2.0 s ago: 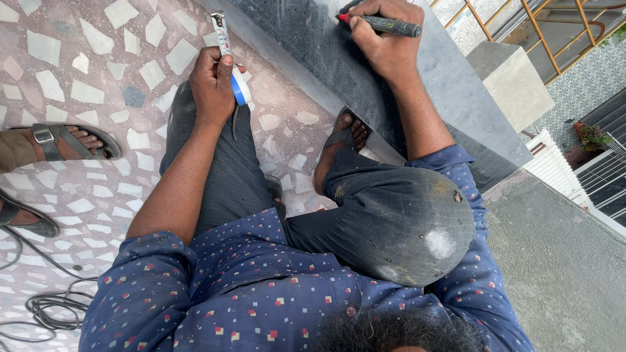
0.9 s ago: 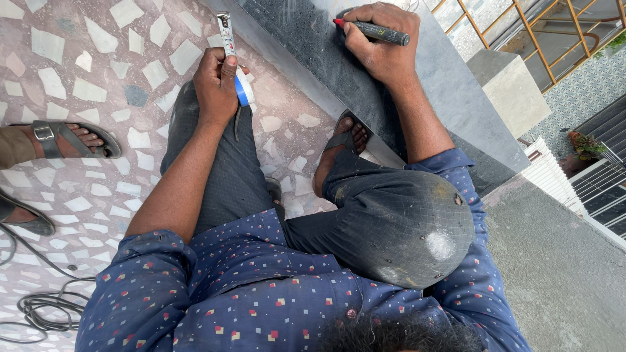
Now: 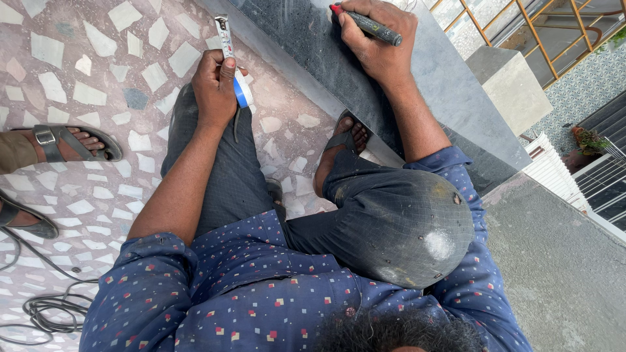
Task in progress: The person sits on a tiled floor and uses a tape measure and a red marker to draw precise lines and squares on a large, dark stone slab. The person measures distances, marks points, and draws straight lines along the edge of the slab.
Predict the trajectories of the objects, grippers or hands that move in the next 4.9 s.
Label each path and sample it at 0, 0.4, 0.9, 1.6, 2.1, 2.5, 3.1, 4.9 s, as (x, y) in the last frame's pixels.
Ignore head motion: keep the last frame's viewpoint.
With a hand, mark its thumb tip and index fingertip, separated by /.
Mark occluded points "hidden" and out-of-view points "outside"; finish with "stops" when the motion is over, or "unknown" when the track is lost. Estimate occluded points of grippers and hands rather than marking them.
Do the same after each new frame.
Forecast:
blue and white tape measure: (242, 89) (242, 90) (251, 99) (271, 112) (287, 88) (299, 95) (298, 92) hidden
red-tipped marker: (368, 25) (371, 31) (420, 22) (364, 16) (430, 22) (423, 22) (427, 24) (378, 62)
left hand: (232, 60)/(232, 62) (233, 60)/(232, 62) (251, 66)/(243, 69) (271, 86)/(268, 89) (296, 46)/(290, 45) (302, 48)/(293, 56) (303, 45)/(295, 53) unknown
right hand: (340, 17)/(343, 9) (346, 23)/(346, 17) (398, 10)/(392, 2) (340, 18)/(339, 12) (399, 8)/(398, 11) (393, 13)/(395, 16) (390, 13)/(390, 15) (370, 38)/(367, 25)

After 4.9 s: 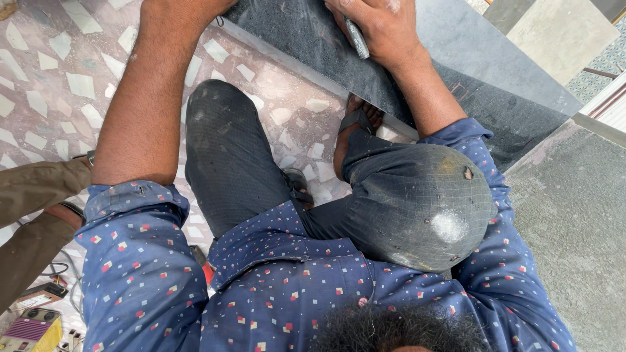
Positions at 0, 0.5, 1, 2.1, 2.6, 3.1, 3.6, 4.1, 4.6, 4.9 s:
blue and white tape measure: hidden hidden (207, 28) (355, 112) (438, 88) (415, 118) (385, 103) (368, 94) (345, 77) (327, 101)
red-tipped marker: (356, 37) (375, 46) (395, 55) (384, 8) (451, 84) (528, 105) (502, 52) (500, 42) (524, 32) (553, 72)

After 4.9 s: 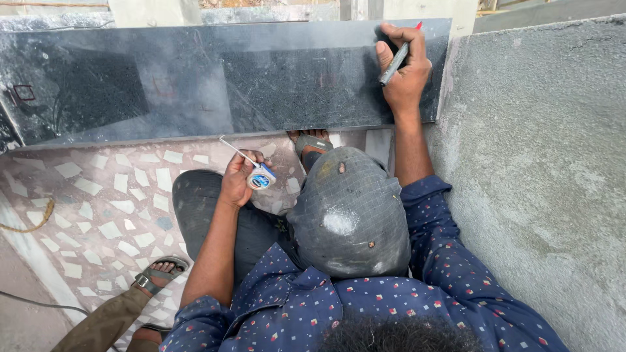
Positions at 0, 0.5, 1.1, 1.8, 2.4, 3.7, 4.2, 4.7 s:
blue and white tape measure: (260, 178) (257, 158) (257, 173) (254, 176) (254, 176) (253, 172) (257, 172) (260, 170)
red-tipped marker: (398, 58) (412, 54) (352, 59) (325, 38) (332, 76) (342, 79) (284, 75) hidden
left hand: (249, 159)/(254, 159) (260, 160)/(264, 161) (260, 161)/(263, 164) (258, 162)/(260, 164) (256, 158)/(259, 160) (255, 153)/(257, 156) (258, 154)/(260, 158) (261, 154)/(263, 157)
right hand: (375, 42)/(390, 32) (389, 36)/(404, 26) (313, 84)/(361, 36) (302, 57)/(334, 27) (306, 73)/(331, 48) (320, 76)/(355, 35) (265, 88)/(284, 64) unknown

